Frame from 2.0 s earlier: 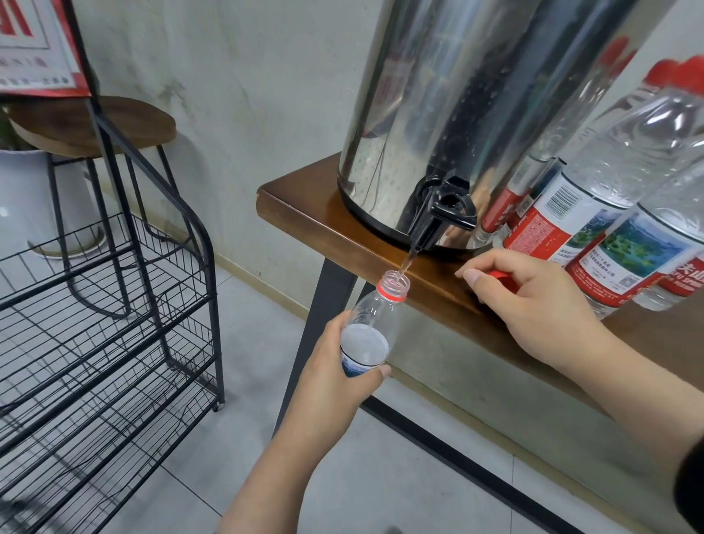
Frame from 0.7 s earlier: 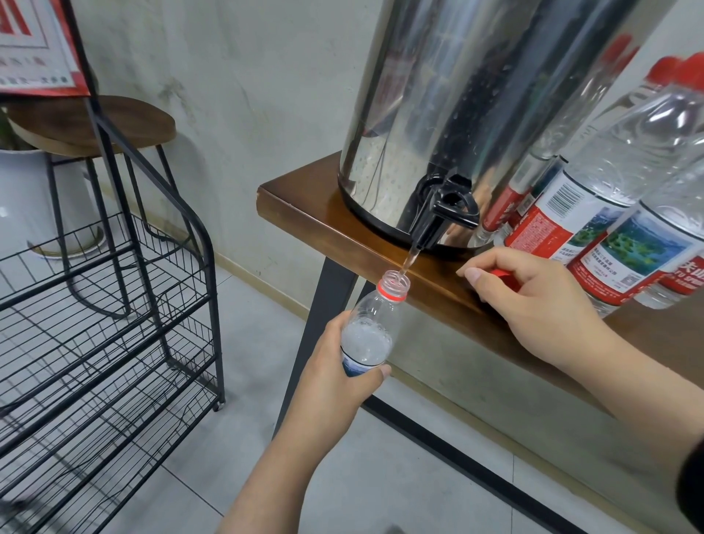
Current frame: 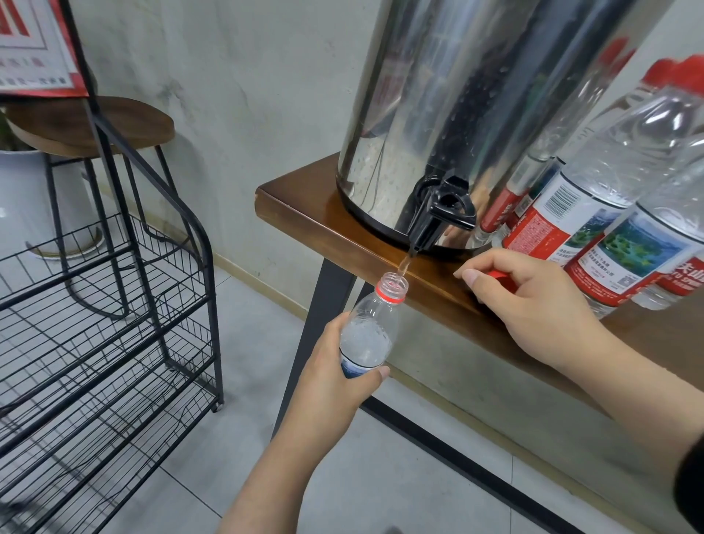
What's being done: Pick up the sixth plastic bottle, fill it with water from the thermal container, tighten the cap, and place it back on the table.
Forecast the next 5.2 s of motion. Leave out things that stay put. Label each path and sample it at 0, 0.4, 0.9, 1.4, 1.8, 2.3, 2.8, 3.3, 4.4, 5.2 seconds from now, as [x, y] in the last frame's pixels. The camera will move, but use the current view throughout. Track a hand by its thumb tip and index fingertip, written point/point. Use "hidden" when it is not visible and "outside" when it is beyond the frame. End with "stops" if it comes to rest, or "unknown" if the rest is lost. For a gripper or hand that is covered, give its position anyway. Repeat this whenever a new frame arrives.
red bottle cap: [499, 277] [500, 278] [500, 278] [499, 278] [500, 277] [500, 277] [500, 277] [500, 277] [500, 277] [503, 245]
right hand: [466, 271]/[455, 278] [466, 272]/[456, 279] [467, 271]/[456, 278] [465, 272]/[456, 280] [466, 271]/[455, 277] [466, 272]/[456, 278] [466, 272]/[455, 279] [466, 272]/[455, 279] [466, 272]/[455, 278] [544, 197]/[519, 193]

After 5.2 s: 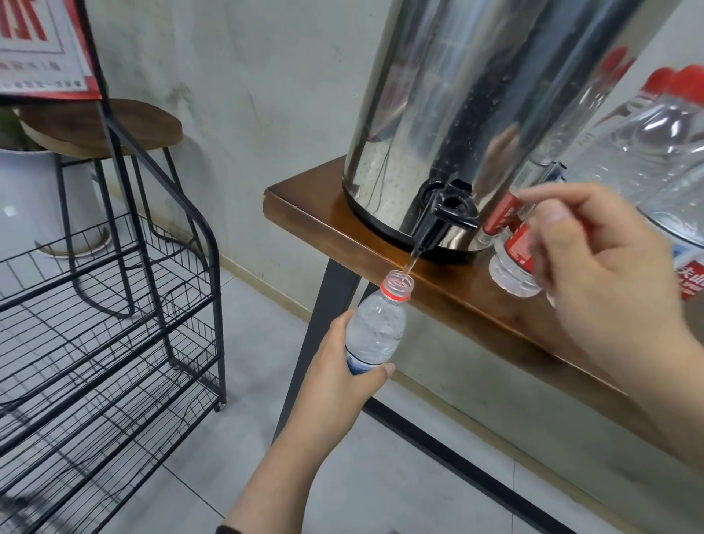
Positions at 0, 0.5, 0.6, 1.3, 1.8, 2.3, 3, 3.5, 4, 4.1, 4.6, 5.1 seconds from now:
clear plastic bottle with red label: [375, 330] [375, 331] [375, 331] [375, 330] [376, 329] [376, 330] outside hidden hidden hidden hidden outside
red bottle cap: [505, 246] [507, 214] [508, 213] [504, 228] [524, 224] [555, 169] outside hidden hidden hidden hidden outside
black dispenser tap lever: [456, 209] [455, 208] [455, 208] [456, 207] [458, 193] [482, 152] stops
left hand: [392, 364]/[366, 310] [391, 365]/[365, 309] [391, 365]/[364, 309] [390, 365]/[363, 308] [392, 364]/[366, 308] [391, 366]/[370, 313] outside unknown
right hand: [545, 200]/[520, 196] [432, 218]/[421, 180] [432, 218]/[424, 182] [440, 211]/[429, 179] [454, 184]/[438, 182] [567, 99]/[509, 149] outside/[609, 450] unknown

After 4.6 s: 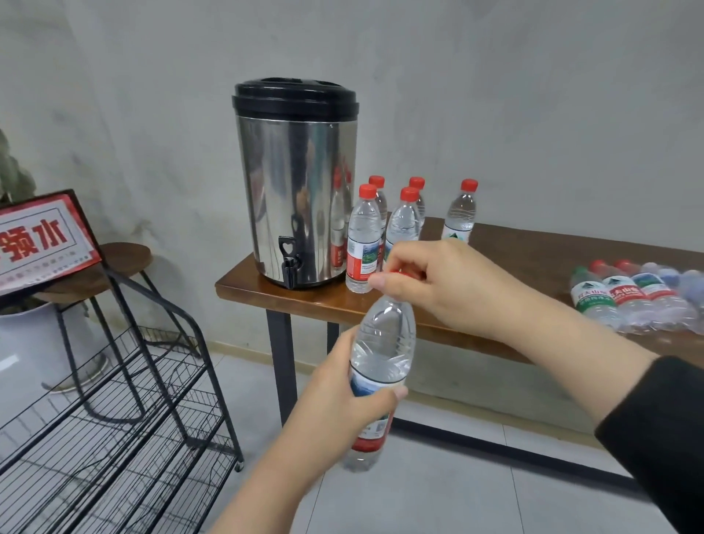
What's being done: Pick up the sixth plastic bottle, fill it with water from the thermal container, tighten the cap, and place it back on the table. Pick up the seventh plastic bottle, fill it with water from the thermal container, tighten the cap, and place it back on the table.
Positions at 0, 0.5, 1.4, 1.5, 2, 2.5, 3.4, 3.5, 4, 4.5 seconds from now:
clear plastic bottle with red label: [380, 372] [427, 301] [450, 251] stops
red bottle cap: [396, 273] [430, 233] [462, 196] stops
clear plastic bottle with green label: [595, 301] [595, 301] [595, 301] [595, 301] [595, 301] [585, 298] [449, 299] [414, 307] [263, 356] [276, 358]
green bottle cap: [580, 273] [580, 273] [580, 273] [580, 273] [580, 273] [577, 266] [475, 231] [445, 237] [394, 224] [349, 212]
left hand: [402, 388]/[383, 331] [455, 316]/[427, 269] [460, 267]/[439, 235] [457, 275]/[441, 243] [493, 280]/[490, 272] [525, 300]/[520, 295] [452, 293]/[443, 269] [429, 307]/[413, 273] [293, 358]/[290, 319] [299, 367]/[284, 337]
right hand: [369, 278]/[394, 291] [428, 225]/[456, 240] [448, 202]/[466, 202] [446, 201]/[464, 201] [536, 178]/[550, 199] [564, 292]/[595, 282] [483, 213]/[478, 225] [433, 204]/[440, 238] [265, 257]/[278, 278] [307, 208]/[323, 237]

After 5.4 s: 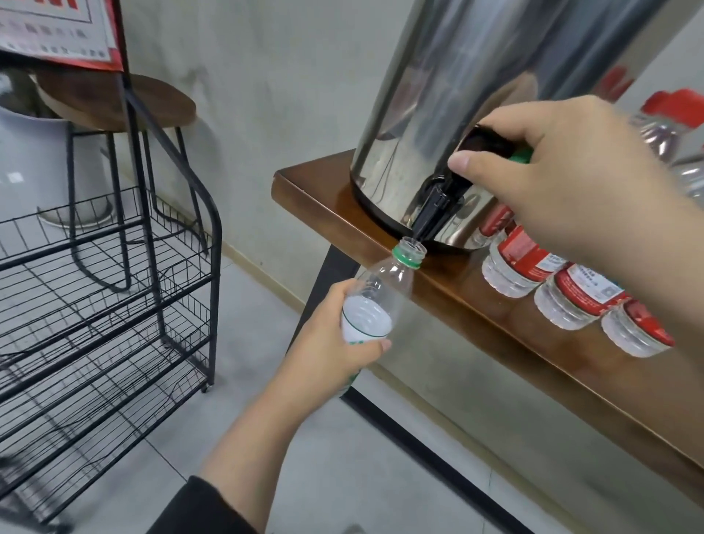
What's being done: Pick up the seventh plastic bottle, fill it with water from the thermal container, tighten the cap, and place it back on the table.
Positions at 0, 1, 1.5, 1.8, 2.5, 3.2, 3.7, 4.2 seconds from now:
green bottle cap: [521, 155] [505, 254] hidden hidden hidden hidden hidden hidden
black dispenser tap lever: [481, 151] [454, 202] stops
right hand: [456, 154]/[469, 177] [475, 242]/[468, 248] [459, 250]/[442, 270] [457, 252]/[449, 278] [444, 251]/[448, 278] stops

